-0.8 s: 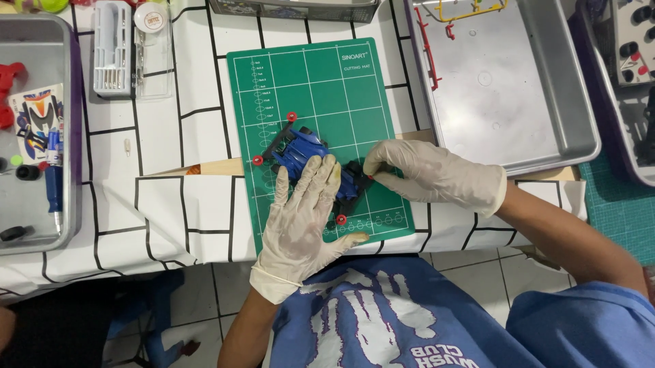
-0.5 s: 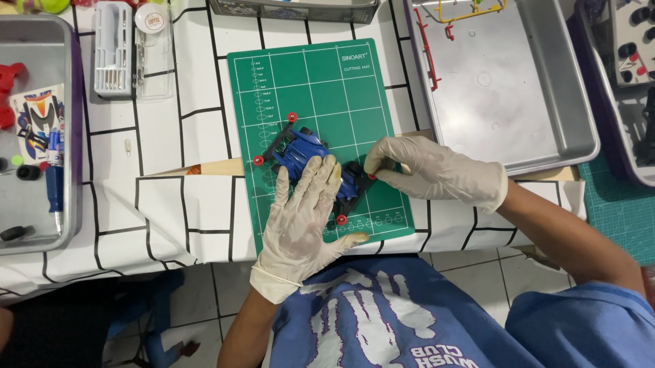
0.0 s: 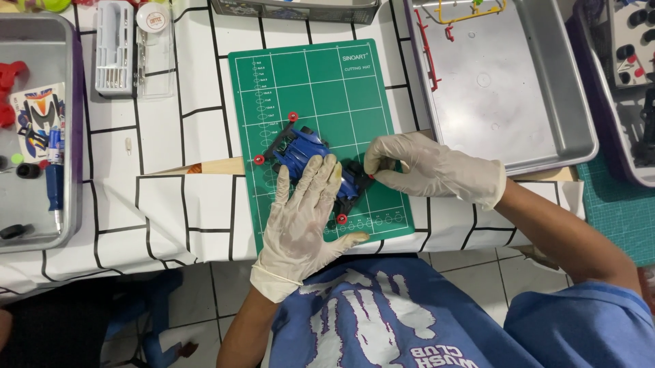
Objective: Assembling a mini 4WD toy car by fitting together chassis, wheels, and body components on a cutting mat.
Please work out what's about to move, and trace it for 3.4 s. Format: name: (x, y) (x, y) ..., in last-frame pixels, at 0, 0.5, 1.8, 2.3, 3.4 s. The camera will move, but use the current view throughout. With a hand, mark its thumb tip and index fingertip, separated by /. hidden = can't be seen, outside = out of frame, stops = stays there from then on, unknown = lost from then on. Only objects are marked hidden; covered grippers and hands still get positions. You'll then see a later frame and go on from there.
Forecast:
right hand: (382, 172)/(371, 173) (380, 174)/(373, 177) (381, 173)/(369, 174) (384, 175)/(373, 175) (348, 182)/(357, 148)

